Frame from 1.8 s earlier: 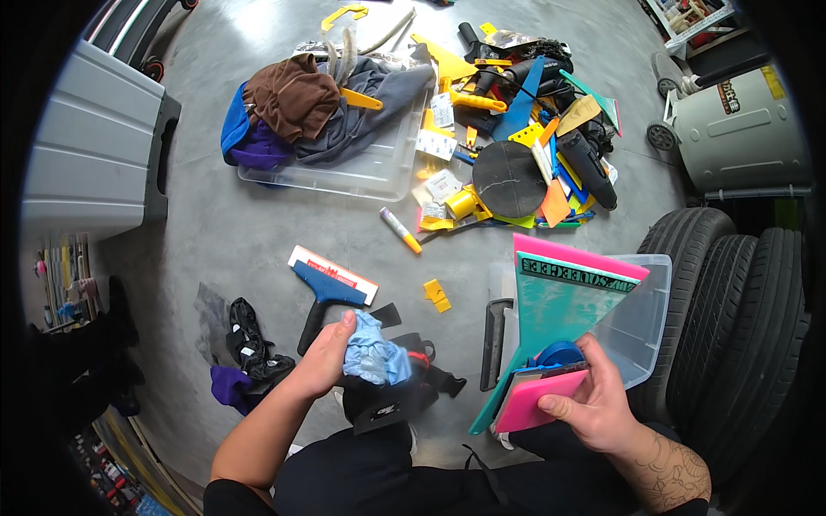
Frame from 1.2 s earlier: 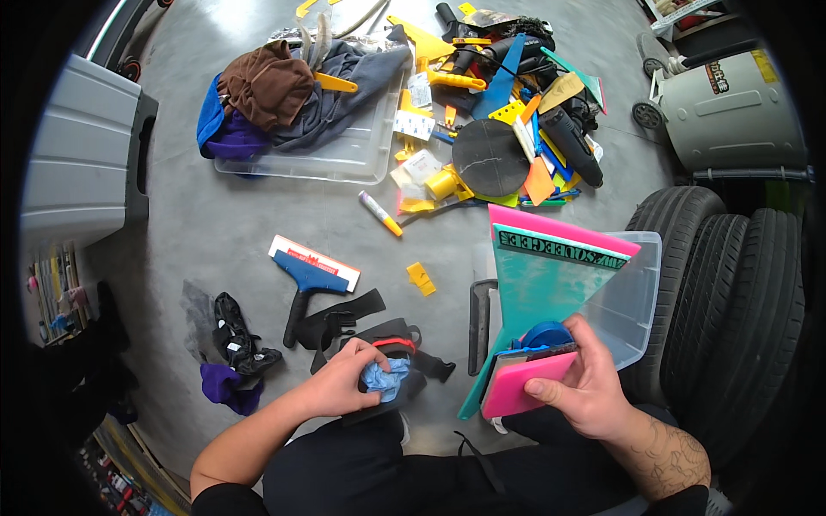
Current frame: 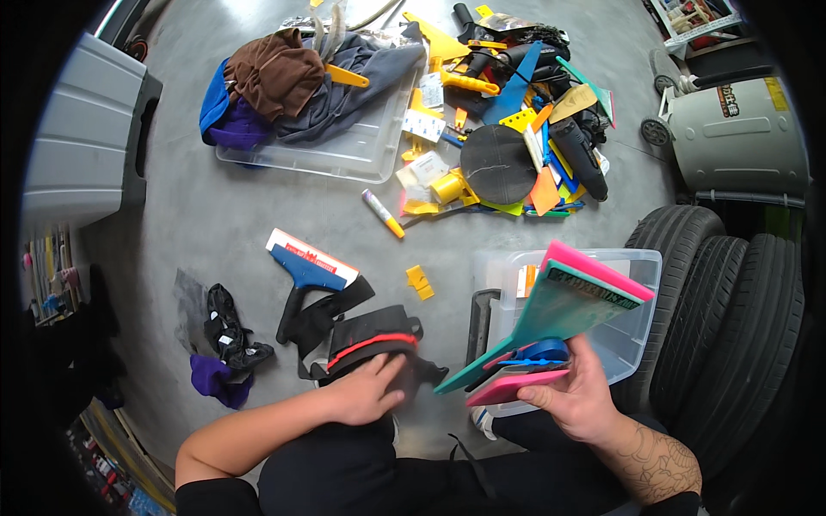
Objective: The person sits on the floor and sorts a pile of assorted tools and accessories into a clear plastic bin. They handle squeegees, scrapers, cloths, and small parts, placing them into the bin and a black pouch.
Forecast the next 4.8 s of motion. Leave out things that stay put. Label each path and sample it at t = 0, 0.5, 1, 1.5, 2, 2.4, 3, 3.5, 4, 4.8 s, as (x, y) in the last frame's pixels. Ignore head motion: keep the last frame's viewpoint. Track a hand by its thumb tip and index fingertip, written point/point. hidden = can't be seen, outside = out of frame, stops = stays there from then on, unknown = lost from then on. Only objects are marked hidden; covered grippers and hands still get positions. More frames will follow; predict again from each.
teal squeegee with pink blade: (568, 303) (576, 296) (574, 288) (585, 273) (596, 268) (525, 289) (511, 268) (534, 258) stops
stack of pink and blue squeegee cards: (519, 381) (516, 366) (512, 373) (529, 366) (611, 327) (567, 313) (542, 280) (541, 288) stops
black tool pouch with red stripe: (374, 348) (363, 342) (360, 350) (353, 325) (363, 314) (370, 304) (375, 303) (353, 299) (327, 304) (299, 369)
left hand: (400, 393)/(401, 369) (383, 410)/(378, 343) (361, 363)/(361, 347) (338, 322)/(332, 304) (328, 324)/(322, 255) (324, 315)/(317, 252) (333, 308)/(325, 249) (341, 302)/(331, 257) (312, 302)/(300, 274) (335, 420)/(333, 399)
right hand: (517, 392)/(533, 328) (522, 379)/(538, 317) (517, 382)/(531, 324) (537, 368)/(552, 314) (603, 334)/(609, 292) (561, 313)/(550, 290) (553, 284)/(543, 259) (396, 343)/(396, 307) (357, 309)/(366, 298) (375, 362)/(363, 324)

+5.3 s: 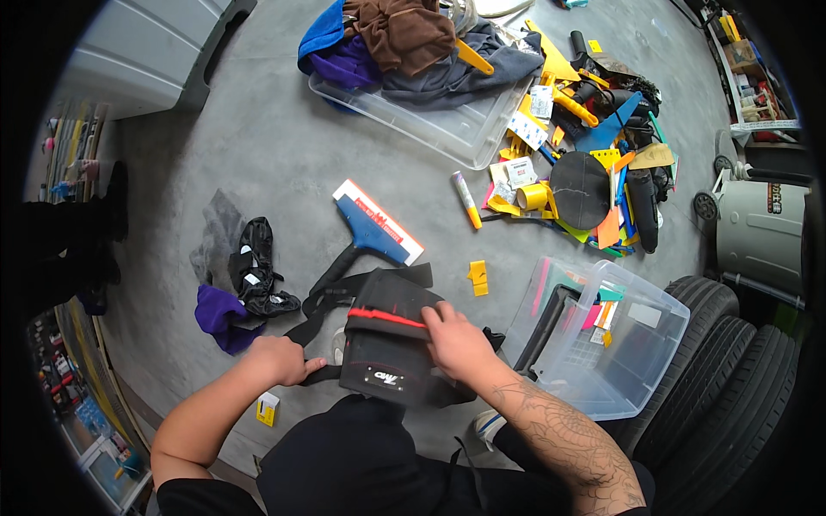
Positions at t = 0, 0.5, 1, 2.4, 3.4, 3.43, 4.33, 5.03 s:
black tool pouch with red stripe: (390, 335) (395, 318) (397, 313) (407, 331) (401, 314) (402, 314) (441, 267) (420, 267)
left hand: (320, 368)/(290, 364) (354, 309)/(375, 301) (338, 325)/(378, 301) (337, 265)/(390, 270) (309, 262)/(355, 251) (310, 261)/(356, 252) (367, 296)/(368, 252) (357, 309)/(363, 252)
right hand: (433, 348)/(427, 314) (436, 349)/(436, 310) (433, 359)/(425, 324) (452, 397)/(421, 382) (451, 400)/(457, 406) (451, 401)/(459, 409) (513, 261)/(559, 259) (463, 289)/(505, 225)

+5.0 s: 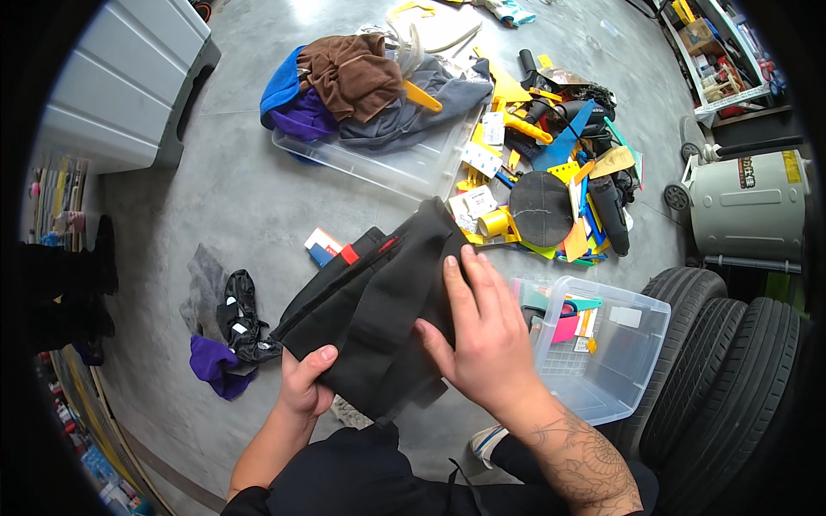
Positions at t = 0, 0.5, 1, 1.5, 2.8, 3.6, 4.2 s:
black tool pouch with red stripe: (381, 310) (397, 310) (391, 326) (396, 349) (402, 358) (387, 399) (380, 403)
left hand: (330, 351)/(331, 299) (311, 337)/(343, 323) (312, 333)/(343, 330) (331, 343)/(350, 321) (322, 354)/(335, 288) (332, 409)/(332, 397) (355, 390)/(334, 392)
right hand: (421, 325)/(450, 264) (452, 320)/(467, 245) (456, 357)/(465, 290) (473, 345)/(448, 308) (432, 342)/(422, 292) (440, 436)/(417, 407) (428, 425)/(407, 407)

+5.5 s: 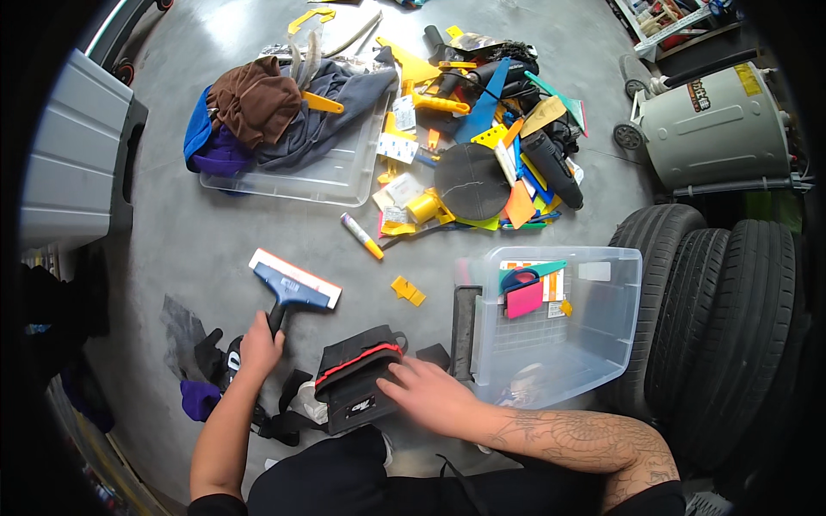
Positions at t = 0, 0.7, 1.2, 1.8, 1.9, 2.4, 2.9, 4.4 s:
black tool pouch with red stripe: (359, 378) (326, 402) (371, 380) (366, 373) (366, 373) (367, 372) (374, 388) (368, 376)
blue squeegee with black handle and white-orange blade: (290, 290) (333, 370) (295, 435) (252, 406) (254, 406) (289, 402) (439, 317) (384, 391)
left hand: (281, 334)/(265, 322) (333, 398)/(354, 375) (357, 393)/(354, 349) (343, 360)/(350, 346) (341, 358)/(349, 344) (349, 372)/(349, 348) (375, 381)/(376, 349) (364, 369)/(352, 368)
right hand: (411, 403)/(384, 378) (414, 339)/(404, 278) (439, 453)/(360, 425) (406, 438)/(352, 411) (404, 437)/(350, 411) (422, 415)/(367, 390) (470, 351)/(461, 316) (470, 396)/(409, 369)

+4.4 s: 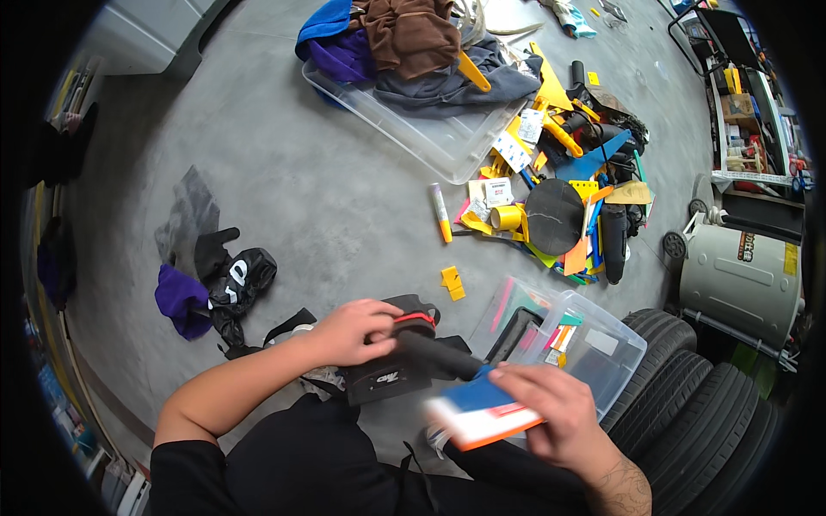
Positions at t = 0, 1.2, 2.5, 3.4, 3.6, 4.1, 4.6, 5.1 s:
black tool pouch with red stripe: (390, 351) (388, 349) (368, 346) (327, 307) (367, 373) stops
blue squeegee with black handle and white-orange blade: (478, 390) (419, 413) (508, 314) (595, 359) (581, 359) (572, 347) (548, 341) (534, 343)
left hand: (390, 342)/(377, 336) (368, 323)/(373, 309) (349, 330)/(364, 319) (320, 294)/(334, 283) (414, 316)/(428, 300) (539, 362)/(574, 354) (577, 356)/(553, 332) (549, 356)/(556, 330)
right hand: (523, 413)/(494, 373) (455, 430)/(425, 399) (496, 354)/(512, 315) (571, 387)/(595, 355) (557, 380)/(582, 354) (533, 373)/(571, 349) (517, 375)/(550, 350) (530, 331)/(542, 308)

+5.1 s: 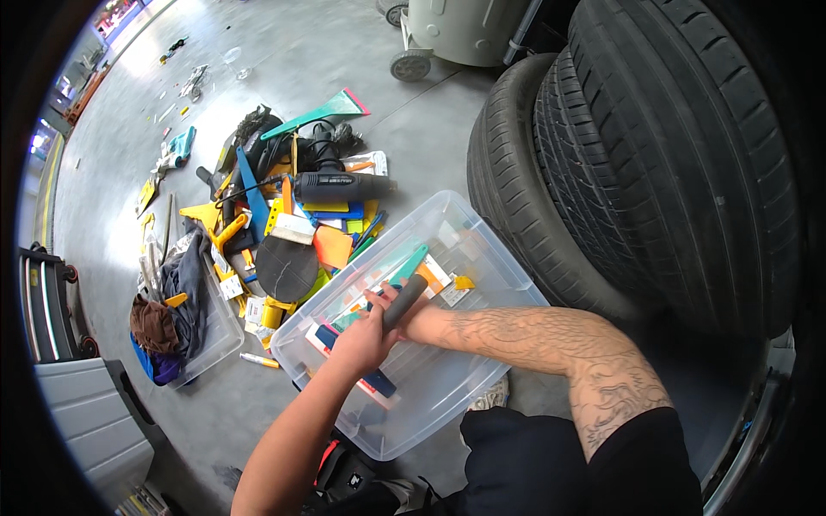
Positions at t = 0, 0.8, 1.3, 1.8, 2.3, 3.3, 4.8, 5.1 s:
stack of pink and blue squeegee cards: (410, 329) (427, 346) (442, 274) (425, 266) (432, 272) (399, 285) stops
blue squeegee with black handle and white-orange blade: (365, 351) (353, 333) (359, 329) (359, 342) stops
long yellow plastic scraper: (176, 299) (176, 299) (176, 299) (176, 299) (176, 299) (176, 299) (418, 353) (417, 333)
left hand: (397, 335)/(377, 313) (389, 333)/(386, 317) (390, 324)/(384, 317) (375, 393)/(372, 364) (329, 422)/(316, 407) (200, 334)/(184, 313) outside (264, 375)/(261, 368)
right hand: (387, 326)/(364, 308) (433, 348)/(430, 343) (440, 285)/(447, 265) (429, 267)/(427, 248) (432, 264)/(436, 239) (395, 489)/(355, 462) (273, 500)/(294, 398) (347, 458)/(342, 409)

